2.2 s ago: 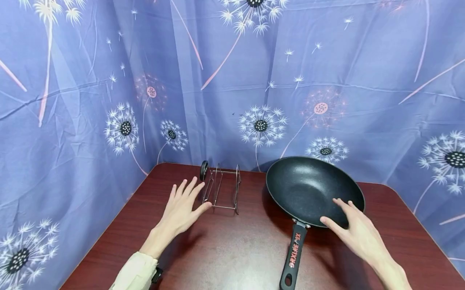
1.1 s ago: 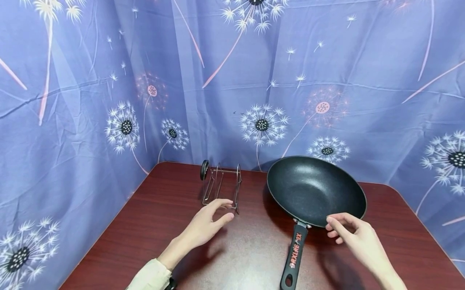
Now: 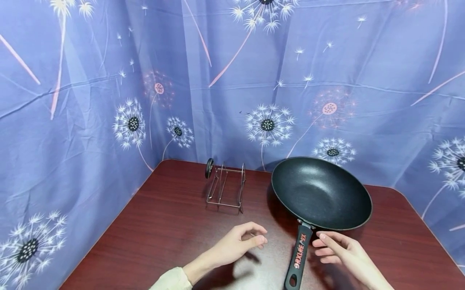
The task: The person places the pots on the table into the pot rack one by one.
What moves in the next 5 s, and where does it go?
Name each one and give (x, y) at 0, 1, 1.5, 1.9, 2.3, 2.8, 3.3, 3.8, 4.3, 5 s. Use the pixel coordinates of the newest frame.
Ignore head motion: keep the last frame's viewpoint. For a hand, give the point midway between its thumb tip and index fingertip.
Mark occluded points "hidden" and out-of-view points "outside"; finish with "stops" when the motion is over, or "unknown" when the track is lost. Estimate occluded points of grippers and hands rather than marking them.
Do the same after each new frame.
left hand: (268, 237) (290, 257) (301, 266) (308, 268) (315, 264) (314, 267) (315, 270) (313, 274) (309, 270) (306, 272)
right hand: (321, 236) (311, 233) (307, 229) (302, 229) (299, 228) (296, 228) (295, 228) (295, 235) (292, 234) (291, 232)

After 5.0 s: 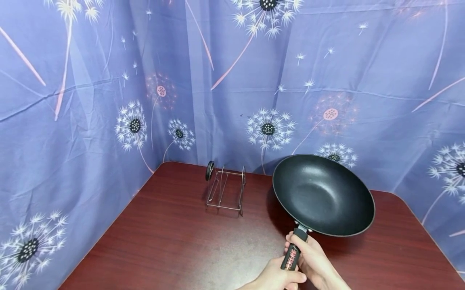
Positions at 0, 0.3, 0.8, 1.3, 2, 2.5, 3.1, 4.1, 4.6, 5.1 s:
black wok with long handle: (323, 196) (324, 191) (327, 183) (324, 179) (316, 171) (309, 162) (297, 154) (282, 140) (270, 128) (248, 125)
left hand: (306, 276) (305, 275) (303, 270) (304, 274) (301, 270) (295, 268) (287, 262) (277, 253) (270, 247) (256, 244)
right hand: (290, 236) (290, 233) (289, 229) (290, 232) (286, 232) (282, 229) (272, 224) (259, 216) (252, 211) (237, 209)

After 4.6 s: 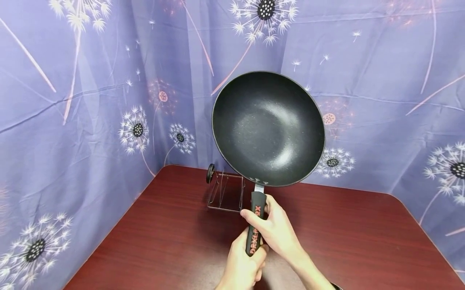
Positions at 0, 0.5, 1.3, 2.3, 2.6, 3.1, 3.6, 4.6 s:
black wok with long handle: (268, 130) (247, 128) (228, 125) (212, 124) (212, 126) (218, 132) (225, 140) (240, 151)
left hand: (269, 246) (256, 243) (239, 240) (226, 236) (223, 237) (222, 239) (223, 241) (232, 246)
right hand: (251, 211) (237, 209) (221, 209) (210, 209) (209, 210) (210, 211) (213, 213) (224, 220)

